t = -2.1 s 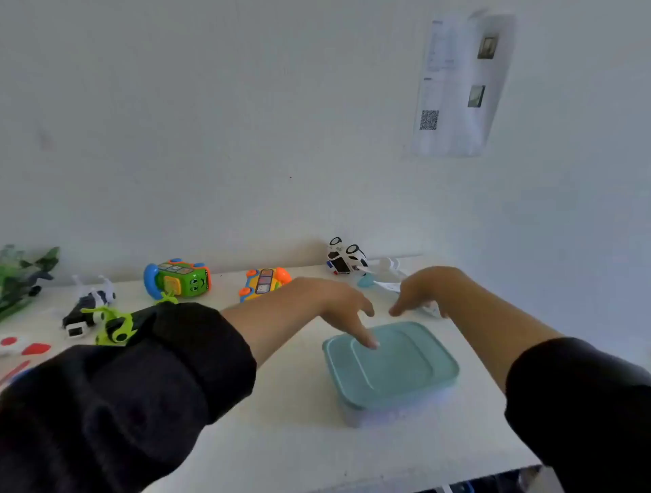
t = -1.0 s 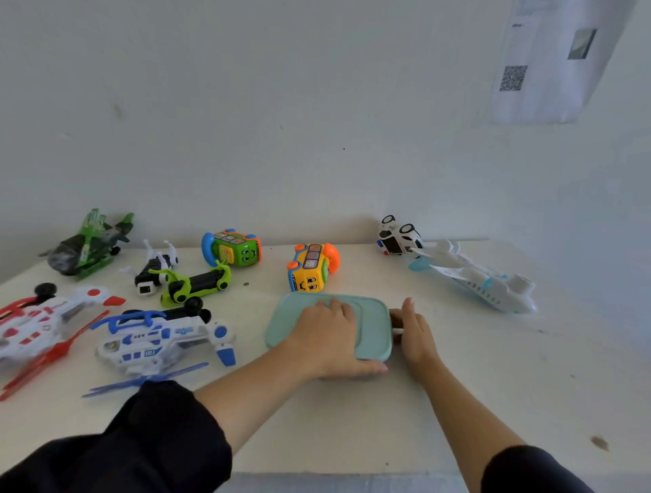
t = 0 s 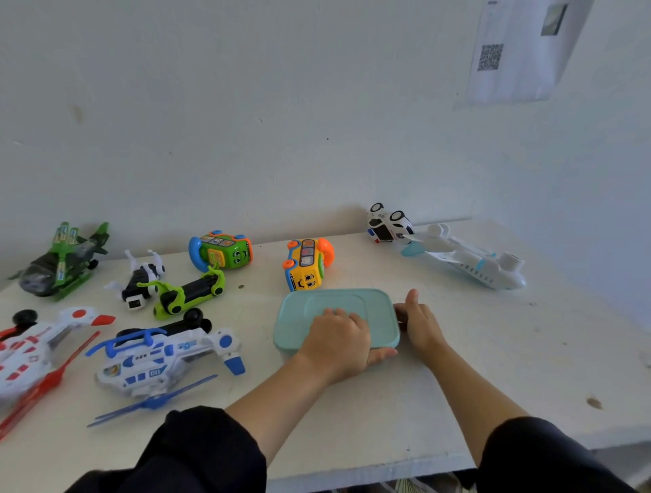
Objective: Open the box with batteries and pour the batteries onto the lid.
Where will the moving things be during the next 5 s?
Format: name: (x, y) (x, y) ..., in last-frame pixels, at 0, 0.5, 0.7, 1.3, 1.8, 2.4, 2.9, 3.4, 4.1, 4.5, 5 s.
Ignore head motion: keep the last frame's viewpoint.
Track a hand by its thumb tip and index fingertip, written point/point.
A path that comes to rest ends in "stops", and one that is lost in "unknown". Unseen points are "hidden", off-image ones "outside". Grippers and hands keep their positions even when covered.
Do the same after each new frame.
teal plastic lid: (337, 319) (348, 321) (357, 319) (397, 313) (402, 264) (313, 364) (391, 373) (391, 373) (391, 373) (391, 373) (362, 354)
clear plastic box: (338, 348) (340, 352) (342, 351) (363, 353) (347, 337) (396, 323) (409, 329) (408, 329) (422, 328) (438, 339) (434, 329)
red-handled screwdriver: hidden hidden hidden hidden (359, 321) (359, 321) (359, 321) (368, 327) (342, 289) (310, 302) (303, 322)
left hand: (393, 344)/(343, 344) (402, 338)/(362, 307) (406, 329)/(377, 286) (401, 301)/(376, 315) (302, 208)/(301, 243) (251, 284)/(242, 305) (347, 297)/(355, 288) (352, 308)/(360, 299) (334, 301)/(323, 309) (282, 311)/(278, 303) (327, 355)/(326, 338)
right hand: (412, 289)/(380, 308) (406, 290)/(381, 315) (403, 292)/(379, 315) (400, 292)/(387, 322) (387, 309)/(384, 323) (435, 292)/(429, 296) (435, 305)/(438, 307) (425, 303)/(392, 269) (455, 317)/(435, 274) (443, 322)/(436, 306) (424, 360)/(379, 312)

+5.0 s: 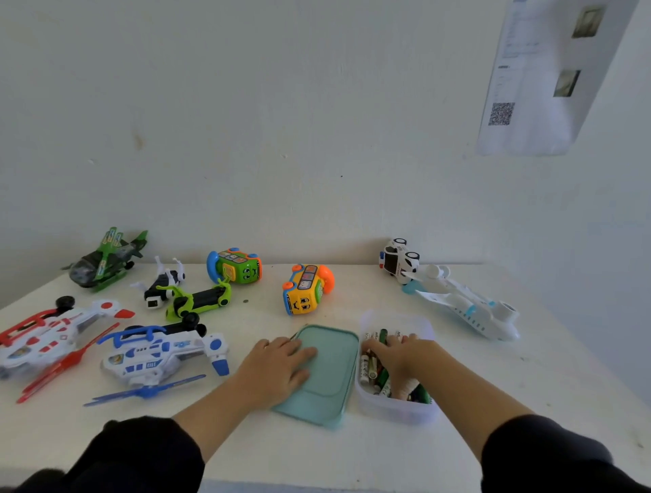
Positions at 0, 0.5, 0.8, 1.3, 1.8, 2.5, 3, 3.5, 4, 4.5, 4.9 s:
red-handled screwdriver: (289, 340) (279, 358) stops
handful of green, white and blue batteries: hidden (383, 334) (316, 321) (305, 360) (305, 360) (305, 360) (305, 360) (305, 360) hidden hidden hidden
handful of mostly white batteries: hidden hidden hidden hidden (383, 365) (380, 338) (306, 329) (318, 340) (325, 353) (325, 353) hidden
handful of copper and blue batteries: hidden hidden hidden hidden hidden hidden (383, 359) (383, 359) (383, 359) (379, 361) (312, 332)
left hand: (304, 376)/(308, 360) (266, 325)/(266, 322) (270, 326)/(267, 337) (269, 329)/(265, 342) stops
right hand: (396, 396)/(362, 343) (390, 334)/(382, 332) (331, 329)/(318, 329) (358, 317)/(350, 308) (374, 382)/(365, 331) (388, 338)/(385, 341) (310, 336)/(304, 334) (307, 351)/(329, 330) (414, 404)/(370, 342) (394, 360)/(391, 363) (330, 337)/(319, 334)

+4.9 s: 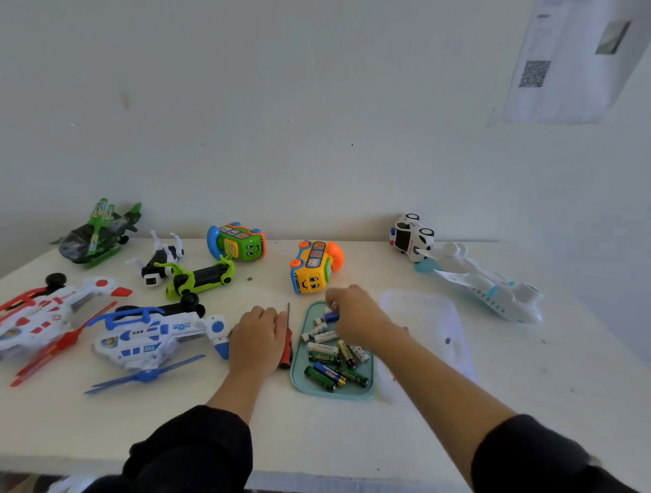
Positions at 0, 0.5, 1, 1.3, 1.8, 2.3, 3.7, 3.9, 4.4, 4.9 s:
clear plastic box: (425, 341) (425, 341) (425, 341) (425, 341) (425, 341) (425, 341) (439, 345) (445, 339) (439, 341) (439, 341)
handful of copper and blue batteries: (331, 317) (336, 334) (343, 342) hidden hidden hidden hidden hidden hidden hidden
small bunch of leftover batteries: hidden hidden (446, 378) (446, 378) (446, 378) (450, 369) (334, 317) hidden hidden hidden
left hand: (280, 311)/(273, 327) (279, 309)/(272, 324) (300, 294)/(299, 293) (426, 328)/(422, 320) (416, 361)/(416, 360) (455, 373)/(443, 371) (344, 304)/(332, 302) (331, 285)/(325, 290) (276, 315)/(264, 319) (166, 384)/(174, 295)
right hand: (344, 319)/(333, 317) (345, 320)/(316, 304) (460, 322)/(452, 307) (463, 320)/(442, 315) (462, 321)/(446, 338) (461, 322)/(461, 351) (455, 316)/(445, 332) (467, 311)/(453, 329) (453, 273)/(448, 271) (313, 308)/(304, 312)

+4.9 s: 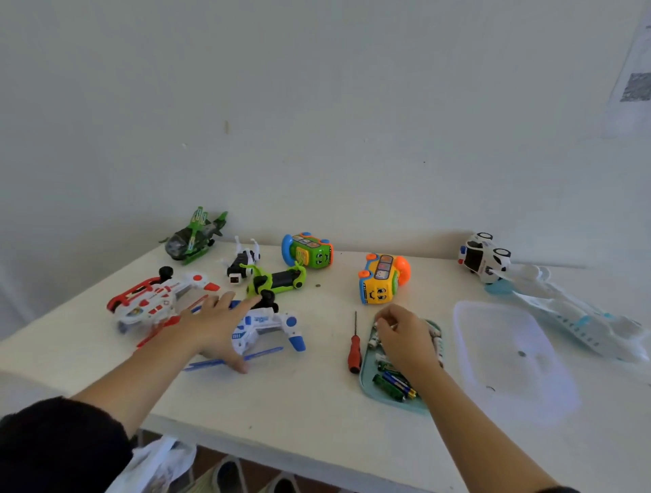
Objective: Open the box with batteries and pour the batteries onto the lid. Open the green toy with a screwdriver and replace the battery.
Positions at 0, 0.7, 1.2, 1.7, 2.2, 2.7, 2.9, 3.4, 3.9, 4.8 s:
clear plastic box: (512, 361) (512, 361) (512, 361) (512, 361) (512, 361) (512, 361) (512, 361) (523, 347) (323, 319) (311, 307)
green and black robot dog toy: (277, 280) (277, 278) (345, 236) (475, 293) (533, 309) (579, 309) (641, 312) (622, 305) (495, 319) (476, 326)
green battery cover: hidden hidden (356, 237) (489, 290) (547, 312) (584, 320) (525, 332) (451, 348) (269, 342) (335, 384)
left hand: (249, 370)/(257, 293) (260, 268)/(258, 267) (320, 202)/(326, 201) (424, 281)/(431, 295) (557, 296)/(540, 302) (594, 305)/(575, 304) (538, 323)/(522, 306) (460, 334)/(438, 319) (286, 327)/(291, 315) (355, 398)/(340, 371)
right hand: (383, 317)/(374, 320) (439, 327)/(437, 313) (443, 300)/(440, 288) (498, 284)/(476, 289) (512, 362)/(531, 285) (577, 358)/(587, 343) (621, 351)/(635, 338) (594, 336)/(640, 304) (468, 343)/(500, 312) (455, 351)/(490, 316)

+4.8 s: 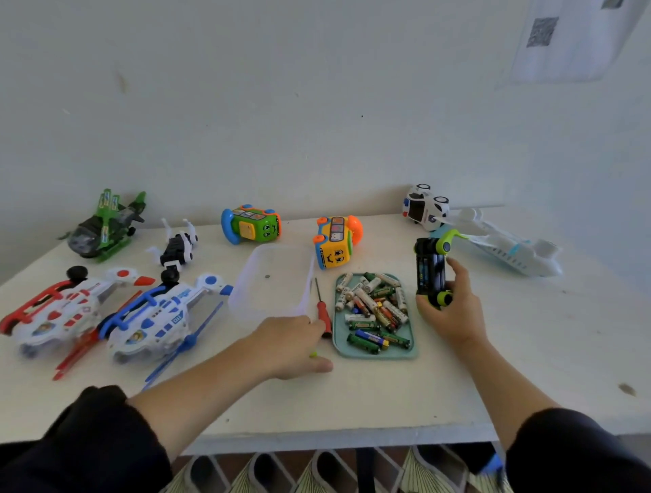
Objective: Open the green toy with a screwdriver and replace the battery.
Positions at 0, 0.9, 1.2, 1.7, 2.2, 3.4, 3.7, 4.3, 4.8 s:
red-handled screwdriver: (322, 310) (329, 223) (390, 227) (402, 227) (415, 220) (417, 259) (408, 251) (386, 235) (365, 218)
left hand: (334, 361)/(313, 340) (320, 218)/(329, 215) (382, 211)/(376, 204) (394, 211)/(395, 211) (433, 213)/(422, 213) (427, 255)/(419, 248) (350, 228)/(347, 223) (320, 287)/(310, 293) (369, 211)/(368, 214)

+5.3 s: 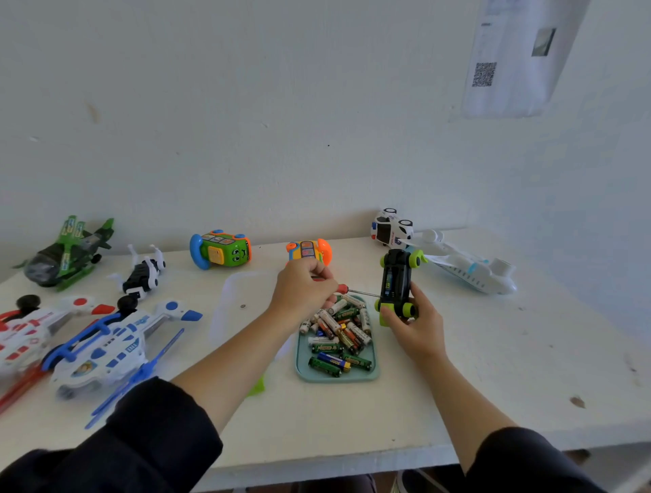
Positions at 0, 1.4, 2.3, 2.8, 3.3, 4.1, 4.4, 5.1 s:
red-handled screwdriver: (343, 289) (345, 285) (362, 311) (360, 301) (354, 302) (362, 299) (374, 306) (355, 271)
left hand: (326, 284)/(330, 283) (336, 278)/(340, 279) (348, 323)/(365, 309) (351, 303)/(368, 294) (346, 304)/(360, 309) (350, 295)/(363, 305) (363, 320)/(375, 306) (369, 295)/(358, 288)
right hand: (383, 307)/(393, 277) (380, 307)/(395, 274) (386, 301)/(396, 281) (385, 302)/(399, 272) (382, 306)/(395, 276) (381, 309)/(394, 276) (388, 301)/(399, 276) (392, 298)/(411, 272)

